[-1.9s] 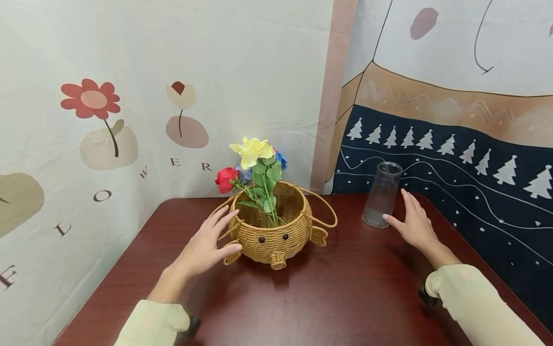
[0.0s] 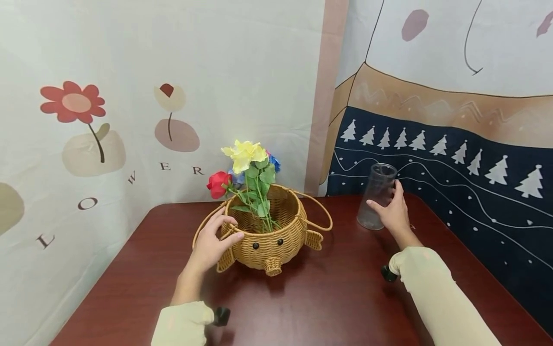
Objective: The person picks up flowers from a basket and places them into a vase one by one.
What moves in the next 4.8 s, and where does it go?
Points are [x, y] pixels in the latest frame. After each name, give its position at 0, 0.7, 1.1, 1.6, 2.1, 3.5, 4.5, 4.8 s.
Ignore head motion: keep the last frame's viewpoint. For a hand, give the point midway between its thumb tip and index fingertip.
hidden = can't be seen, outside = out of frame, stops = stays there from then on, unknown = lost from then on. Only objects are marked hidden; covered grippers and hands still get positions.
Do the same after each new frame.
clear glass vase: [377, 197] [377, 198] [375, 201] [369, 204] [361, 206] [349, 212] stops
right hand: [377, 189] [376, 188] [374, 190] [368, 195] [360, 197] [347, 203] [363, 200] [361, 200]

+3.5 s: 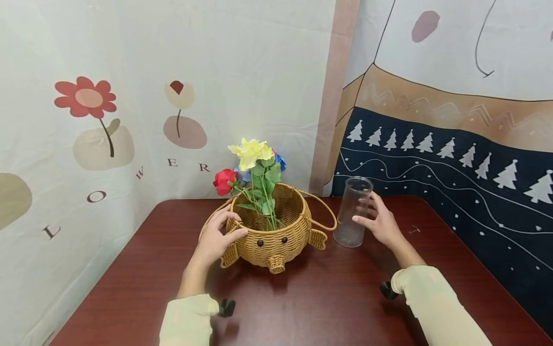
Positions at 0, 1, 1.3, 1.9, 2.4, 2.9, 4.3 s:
right hand: [352, 204] [368, 200] [366, 201] [334, 198] [302, 195] [287, 189] [257, 186]

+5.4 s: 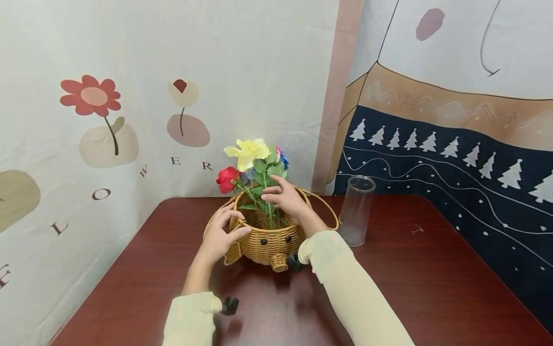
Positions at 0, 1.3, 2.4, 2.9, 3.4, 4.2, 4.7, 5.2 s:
white rose with leafy stem: [269, 173] [267, 166] [283, 154] [297, 153] [324, 143] [366, 108] [410, 96] [401, 110]
right hand: [259, 185] [261, 188] [273, 184] [280, 180] [302, 169] [344, 138] [383, 124] [382, 135]

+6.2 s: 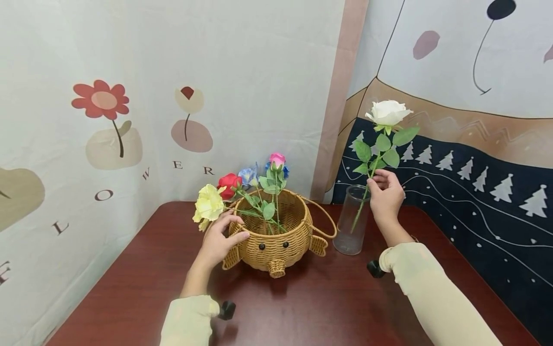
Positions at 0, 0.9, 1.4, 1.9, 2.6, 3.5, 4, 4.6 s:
white rose with leafy stem: [380, 156] [364, 178] stops
right hand: [366, 174] [367, 182] [366, 185] [354, 189] [331, 198] [278, 197] [256, 199] [244, 204]

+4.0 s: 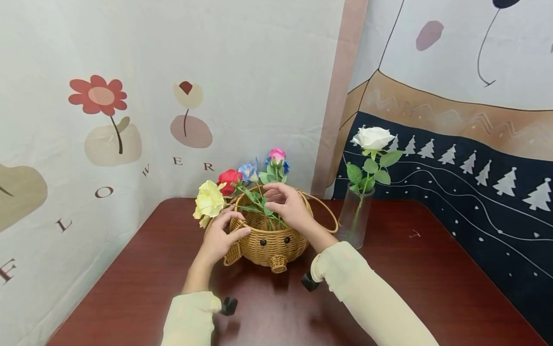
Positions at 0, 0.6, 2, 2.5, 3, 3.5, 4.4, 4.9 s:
yellow flower with thin stem: [211, 202] [211, 202] [228, 179] [254, 173] [238, 174] [237, 174] [239, 174] [245, 171]
right hand: [256, 195] [244, 201] [243, 199] [251, 190] [246, 195] [236, 198] [241, 191] [247, 185]

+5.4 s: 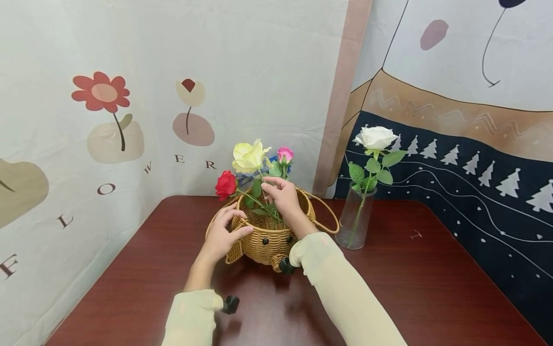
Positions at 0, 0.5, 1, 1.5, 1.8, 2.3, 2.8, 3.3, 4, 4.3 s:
yellow flower with thin stem: [257, 165] [268, 160] [283, 157] [297, 148] [312, 143] [333, 123] [362, 102] [387, 94] [368, 129] [362, 141]

